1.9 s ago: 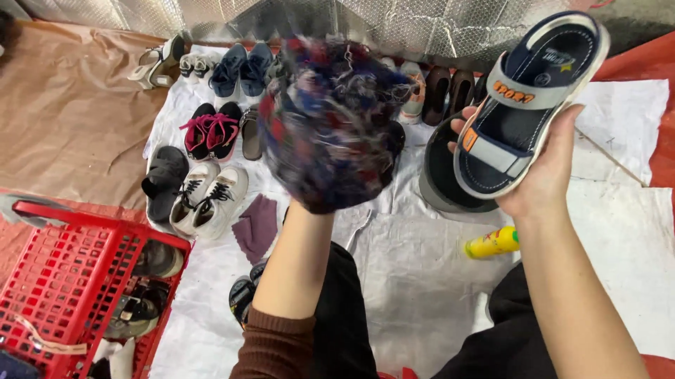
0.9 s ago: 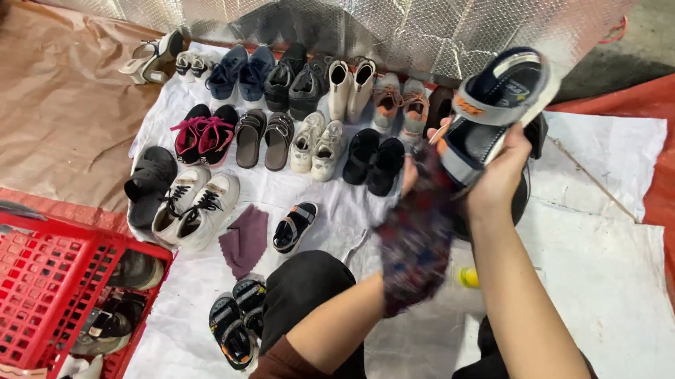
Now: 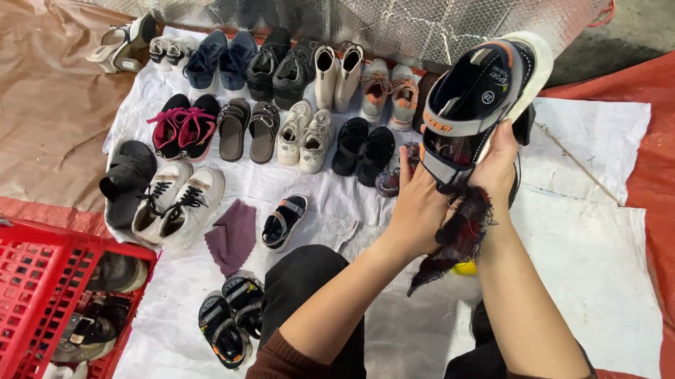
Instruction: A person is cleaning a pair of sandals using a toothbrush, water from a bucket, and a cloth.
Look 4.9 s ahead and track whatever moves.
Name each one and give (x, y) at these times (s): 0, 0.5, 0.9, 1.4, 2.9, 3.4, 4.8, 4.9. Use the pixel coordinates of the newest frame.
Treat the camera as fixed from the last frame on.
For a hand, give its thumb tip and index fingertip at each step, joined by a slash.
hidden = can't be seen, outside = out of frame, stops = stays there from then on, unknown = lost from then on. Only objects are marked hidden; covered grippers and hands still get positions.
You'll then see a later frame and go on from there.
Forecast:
navy, grey and orange sport sandal: (483, 111) (476, 115) (543, 100) (507, 113) (496, 136) (495, 150) (512, 130) (505, 120)
dark multicolored frayed cloth: (454, 221) (441, 209) (443, 199) (426, 200) (407, 185) (460, 213) (469, 210) (446, 208)
left hand: (462, 197)/(467, 151) (473, 200)/(472, 156) (476, 211)/(459, 170) (437, 162)/(434, 142) (364, 147)/(372, 134) (474, 210)/(453, 205) (522, 259)/(507, 195) (517, 245)/(495, 186)
right hand: (497, 106)/(483, 107) (502, 126)/(477, 121) (568, 111)/(500, 92) (530, 121)/(473, 96) (529, 153)/(478, 143) (552, 154)/(496, 142) (558, 138)/(508, 122) (543, 144)/(501, 127)

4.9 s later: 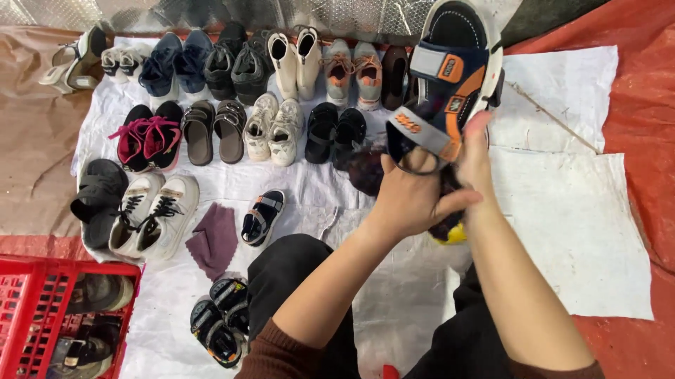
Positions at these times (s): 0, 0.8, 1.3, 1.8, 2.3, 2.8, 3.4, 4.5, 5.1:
navy, grey and orange sport sandal: (447, 86) (464, 98) (425, 125) (391, 158) (411, 212) (437, 149) (456, 122) (375, 154) (375, 134)
dark multicolored frayed cloth: (406, 184) (383, 183) (385, 172) (337, 132) (364, 169) (373, 199) (402, 143) (321, 166) (319, 164)
left hand: (476, 210)/(451, 155) (373, 171)/(377, 148) (383, 165)/(400, 133) (322, 125)/(338, 128) (357, 140)/(369, 165) (373, 138)/(380, 149) (420, 168)/(419, 140) (265, 113)/(306, 112) (258, 108)/(291, 110)
right hand: (481, 105)/(449, 94) (507, 98)/(504, 68) (451, 121)/(453, 88) (415, 158)/(412, 126) (414, 192)/(393, 174) (527, 106)/(468, 119) (428, 135)/(429, 132) (460, 159)/(413, 140) (434, 133)/(418, 117)

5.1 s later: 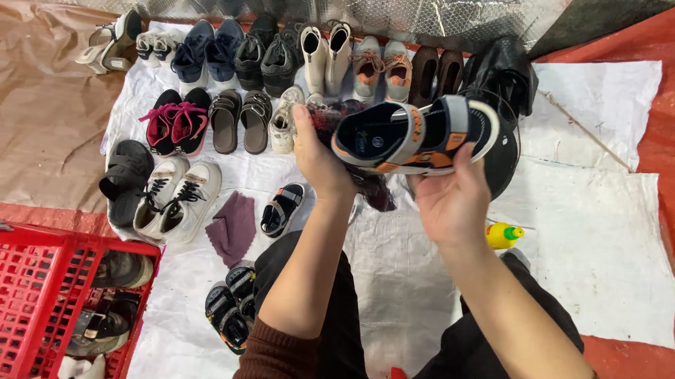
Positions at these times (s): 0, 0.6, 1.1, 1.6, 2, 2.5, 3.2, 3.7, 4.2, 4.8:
navy, grey and orange sport sandal: (413, 137) (445, 174) (435, 207) (414, 174) (413, 173) (411, 175) (415, 140) (414, 133) (427, 111) (479, 151)
dark multicolored frayed cloth: (353, 163) (397, 148) (401, 137) (350, 132) (345, 134) (347, 145) (383, 177) (393, 194) (375, 154) (427, 229)
left hand: (298, 102)/(330, 106) (405, 156)/(410, 124) (375, 119)/(408, 114) (307, 115)/(339, 125) (294, 110)/(326, 99) (299, 102)/(334, 92) (359, 153)/(367, 121) (333, 120)/(402, 104) (346, 112)/(388, 125) (417, 124)/(436, 162)
right hand: (475, 140)/(458, 122) (484, 124)/(464, 103) (441, 145)/(435, 152) (483, 183)/(448, 160) (460, 209)/(443, 164) (443, 177)/(442, 185) (447, 170)/(446, 175) (434, 169)/(449, 158) (393, 199)/(424, 172) (549, 126)/(478, 103)

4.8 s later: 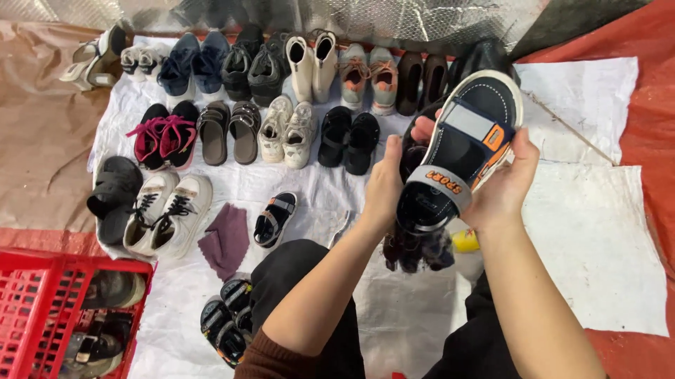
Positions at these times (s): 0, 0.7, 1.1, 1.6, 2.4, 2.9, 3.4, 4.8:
navy, grey and orange sport sandal: (462, 153) (557, 136) (495, 138) (490, 141) (504, 152) (425, 226) (404, 163) (426, 120)
dark multicolored frayed cloth: (417, 232) (442, 197) (421, 198) (429, 206) (397, 183) (394, 153) (330, 145) (408, 223)
left hand: (401, 129)/(422, 165) (498, 253)/(481, 224) (499, 248)/(485, 183) (503, 260)/(485, 205) (366, 159)/(395, 157) (377, 151)/(388, 155) (300, 113)/(317, 121) (368, 136)/(427, 133)
right hand: (526, 126)/(458, 105) (638, 143)/(518, 113) (565, 135)/(471, 121) (557, 121)/(467, 121) (566, 133)/(504, 119) (432, 168)/(391, 201) (482, 192)/(448, 153) (434, 160)/(458, 140)

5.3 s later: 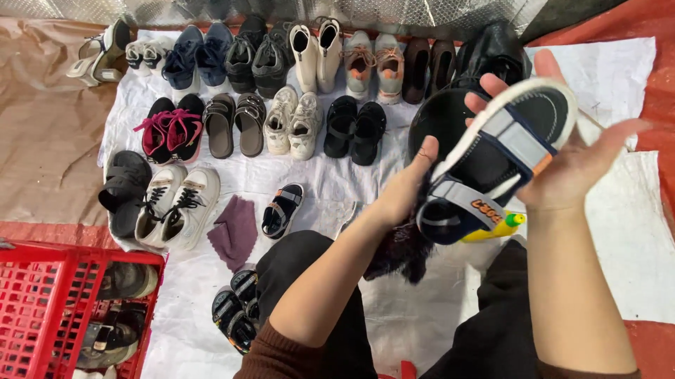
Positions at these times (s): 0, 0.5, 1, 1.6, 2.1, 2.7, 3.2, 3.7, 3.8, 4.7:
navy, grey and orange sport sandal: (496, 163) (556, 133) (572, 140) (536, 142) (514, 130) (557, 123) (490, 150) (486, 144) (476, 150) (607, 172)
dark multicolored frayed cloth: (403, 240) (414, 177) (479, 186) (455, 185) (454, 201) (419, 172) (416, 178) (418, 185) (415, 173) (294, 172)
left hand: (432, 137)/(444, 175) (391, 141)/(404, 169) (493, 236)/(466, 214) (457, 186)/(452, 193) (482, 188)/(467, 155) (371, 131)/(396, 163) (427, 143)/(427, 152) (433, 157)/(435, 147) (421, 141)/(423, 151) (294, 137)/(293, 147)
right hand: (629, 127)/(533, 59) (672, 114)/(638, 72) outside/(653, 70) (647, 114)/(608, 75) (610, 107)/(568, 70) (591, 119)/(616, 90) (480, 171)/(542, 96) (473, 160)/(540, 87) (455, 185)/(531, 93) outside/(625, 131)

